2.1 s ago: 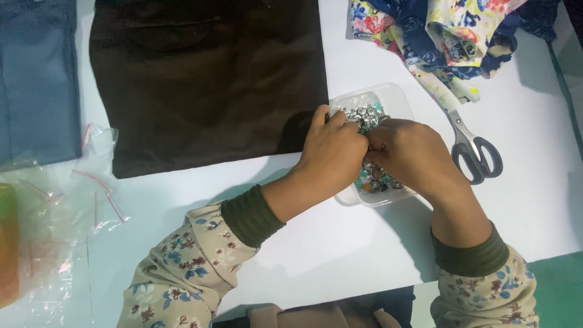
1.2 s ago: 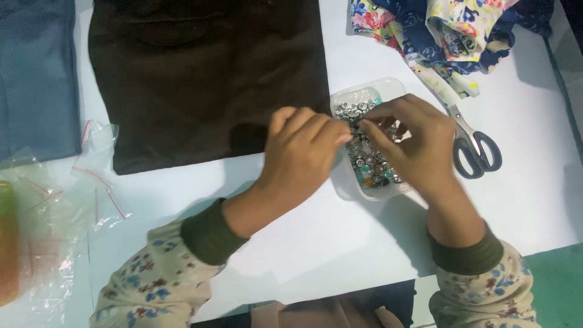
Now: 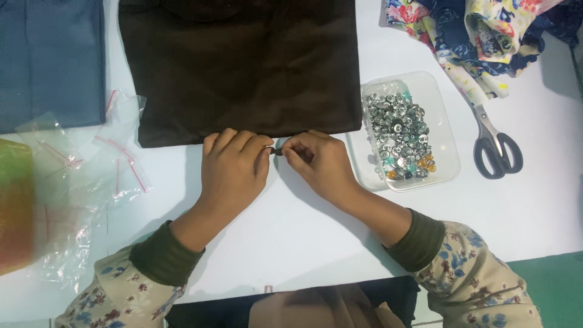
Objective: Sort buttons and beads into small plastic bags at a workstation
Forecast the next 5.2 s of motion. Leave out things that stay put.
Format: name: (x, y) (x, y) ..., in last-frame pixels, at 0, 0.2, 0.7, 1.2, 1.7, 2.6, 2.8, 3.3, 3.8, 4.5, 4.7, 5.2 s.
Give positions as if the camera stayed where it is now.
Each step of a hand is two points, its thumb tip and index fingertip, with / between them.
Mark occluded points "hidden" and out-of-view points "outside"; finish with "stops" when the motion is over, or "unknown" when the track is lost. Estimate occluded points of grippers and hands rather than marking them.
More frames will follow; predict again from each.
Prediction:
black round button: hidden hidden hidden hidden hidden hidden (329, 124) (271, 157) stops
black round button: hidden hidden hidden hidden hidden (405, 95) (368, 114) (285, 156) stops
left hand: (267, 149)/(268, 148) (279, 151)/(282, 145) (376, 133)/(382, 128) (388, 108)/(389, 110) (385, 105)/(391, 112) (373, 107)/(370, 105) (323, 133)/(320, 137) (266, 165)/(263, 165) (266, 167)/(265, 165) (351, 146)/(355, 145) (390, 114)/(395, 117) (383, 119)/(387, 122)
right hand: (287, 151)/(287, 149) (294, 156)/(294, 153) (407, 106)/(406, 104) (412, 123)/(408, 118) (417, 125)/(405, 123) (414, 97)/(416, 97) (388, 111)/(383, 120) (294, 155)/(294, 155) (290, 154)/(289, 150) (425, 95)/(422, 88) (425, 116)/(412, 107) (412, 135)/(407, 124)

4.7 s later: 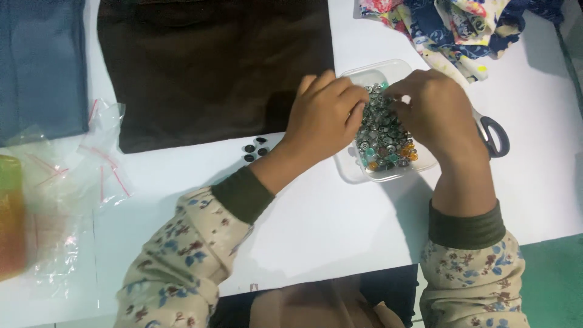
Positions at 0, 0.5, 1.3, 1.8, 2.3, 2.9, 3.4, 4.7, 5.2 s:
left hand: (358, 102)/(363, 104) (359, 109)/(364, 111) (362, 111)/(371, 108) (350, 107)/(374, 94) (350, 109)/(375, 95) (348, 102)/(374, 89) (350, 104)/(373, 86) (370, 93)/(373, 93) (370, 93)/(372, 93)
right hand: (399, 102)/(385, 94) (387, 122)/(383, 112) (390, 108)/(382, 102) (389, 105)/(380, 94) (391, 107)/(375, 104) (382, 104)/(373, 104) (392, 99)/(379, 92) (385, 113)/(380, 118) (395, 114)/(376, 116)

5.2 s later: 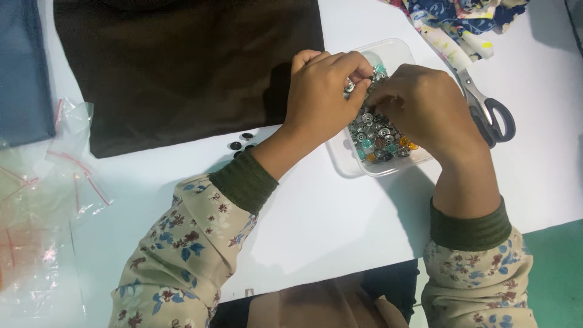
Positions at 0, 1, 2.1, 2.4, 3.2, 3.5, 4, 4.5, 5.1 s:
left hand: (362, 81)/(364, 81) (235, 170)/(236, 168) (287, 159)/(289, 153) (356, 101)/(364, 94) (352, 84)/(354, 94) (352, 84)/(353, 93) (355, 85)/(356, 90) (340, 82)/(358, 87) (348, 90)/(376, 91)
right hand: (390, 102)/(370, 105) (254, 160)/(250, 159) (326, 98)/(319, 95) (406, 72)/(400, 66) (394, 101)/(391, 95) (396, 93)/(393, 88) (394, 95)/(384, 87) (406, 97)/(398, 95) (397, 117)/(392, 110)

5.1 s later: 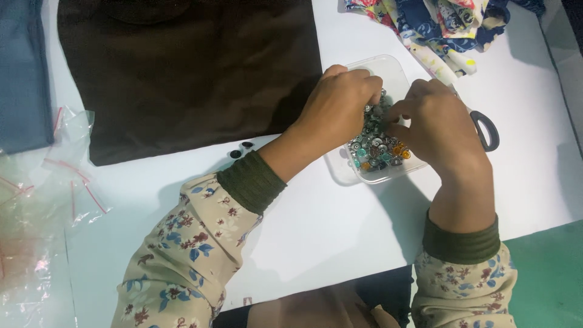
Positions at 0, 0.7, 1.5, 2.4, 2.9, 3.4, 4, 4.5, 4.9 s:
black round button: hidden hidden hidden hidden (295, 149) (239, 180) stops
left hand: (343, 103)/(369, 105) (345, 119)/(371, 118) (346, 107)/(377, 106) (360, 111)/(378, 99) (301, 154)/(301, 138) (237, 188)/(237, 173) (230, 182)/(228, 169) (99, 168)/(89, 159) (67, 227)/(46, 196)
right hand: (390, 129)/(384, 122) (385, 132)/(382, 122) (384, 127)/(379, 120) (383, 114)/(385, 107) (338, 114)/(339, 116) (261, 169)/(259, 169) (260, 167)/(261, 164) (201, 219)/(202, 217) (99, 234)/(86, 227)

